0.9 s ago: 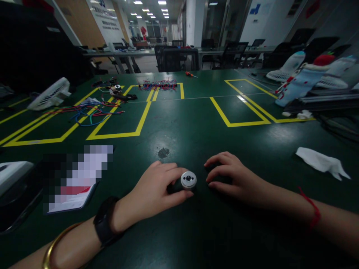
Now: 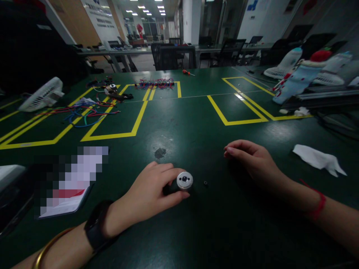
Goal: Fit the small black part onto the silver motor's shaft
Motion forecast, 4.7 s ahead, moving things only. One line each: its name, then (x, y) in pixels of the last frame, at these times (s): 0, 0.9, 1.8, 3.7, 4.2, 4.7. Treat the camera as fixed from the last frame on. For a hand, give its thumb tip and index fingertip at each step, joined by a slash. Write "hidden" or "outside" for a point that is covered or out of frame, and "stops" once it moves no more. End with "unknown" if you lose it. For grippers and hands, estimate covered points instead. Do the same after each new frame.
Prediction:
small black ring-shaped part: (205, 183) (205, 183) (185, 179) stops
left hand: (189, 195)/(190, 178) (189, 194)/(189, 179) (188, 194)/(184, 184) (188, 194)/(189, 178) (188, 195)/(188, 179) (189, 194)/(187, 181)
right hand: (228, 150)/(226, 149) (216, 175)/(211, 171) (191, 183)/(190, 181) unknown

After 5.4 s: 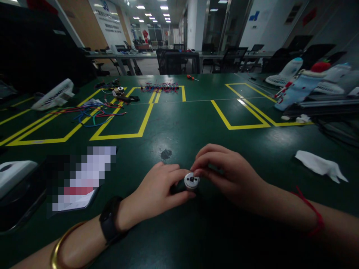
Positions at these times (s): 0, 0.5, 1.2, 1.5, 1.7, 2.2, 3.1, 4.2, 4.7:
small black ring-shaped part: (194, 174) (207, 188) (211, 186) (211, 186) (211, 186) (203, 177) (191, 180) stops
right hand: (198, 174)/(195, 177) (211, 190)/(206, 186) (233, 146)/(230, 152) (219, 190)/(212, 180) (219, 191)/(212, 182) (209, 182)/(204, 177) (217, 173)/(216, 174) unknown

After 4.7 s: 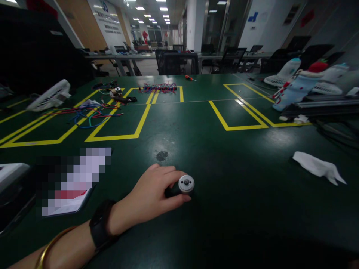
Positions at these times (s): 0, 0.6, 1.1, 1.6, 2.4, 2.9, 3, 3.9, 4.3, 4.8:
small black ring-shaped part: (186, 182) (186, 180) (206, 185) (205, 187) (205, 187) (205, 187) (205, 187) (189, 175) (186, 182) (186, 183)
left hand: (189, 199)/(190, 182) (189, 199)/(185, 189) (190, 198)/(190, 183) (189, 198)/(189, 182) (189, 200)/(190, 181) (189, 199)/(189, 182) (188, 199)/(190, 182) (188, 199)/(188, 187) (188, 198)/(186, 188) (190, 200)/(191, 182)

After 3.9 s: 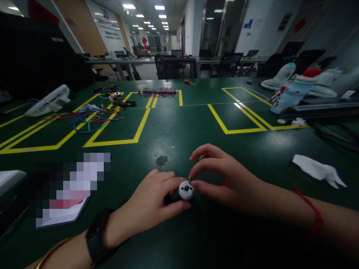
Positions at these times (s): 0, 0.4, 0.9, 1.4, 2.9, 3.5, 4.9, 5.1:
small black ring-shaped part: (190, 181) (187, 188) (187, 189) (187, 189) (209, 191) hidden (208, 193) (208, 193)
right hand: (196, 187)/(192, 182) (193, 195)/(187, 190) (229, 151)/(226, 161) (230, 149)/(228, 160) (215, 194)/(211, 192) (215, 198)/(207, 194) (219, 178)/(216, 173) (221, 199)/(211, 189)

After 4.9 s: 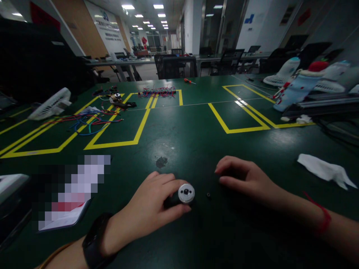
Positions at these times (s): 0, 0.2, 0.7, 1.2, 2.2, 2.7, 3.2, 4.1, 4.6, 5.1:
small black ring-shaped part: (208, 195) (208, 195) (195, 185) (187, 192) (187, 192) (188, 192) (206, 192) (208, 195) stops
right hand: (220, 180)/(217, 175) (222, 201)/(212, 192) (200, 191)/(195, 186) (206, 182)/(205, 183) (225, 162)/(220, 177) (191, 199)/(185, 191) (213, 194)/(208, 193) (228, 159)/(223, 163) (225, 162)/(220, 166) (215, 186)/(212, 186)

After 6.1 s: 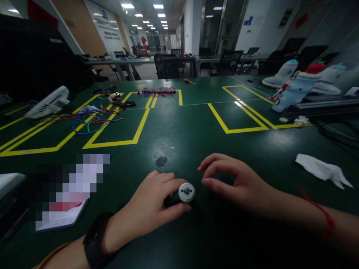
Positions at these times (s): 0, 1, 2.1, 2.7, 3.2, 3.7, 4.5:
small black ring-shaped part: (187, 191) (187, 191) (187, 191) (187, 190) (206, 192) (207, 196) (207, 196)
right hand: (205, 183)/(205, 186) (228, 160)/(227, 163) (217, 185)/(215, 185) (193, 196)/(185, 189) (212, 193)/(208, 192) (215, 194)/(212, 186) (224, 165)/(222, 167)

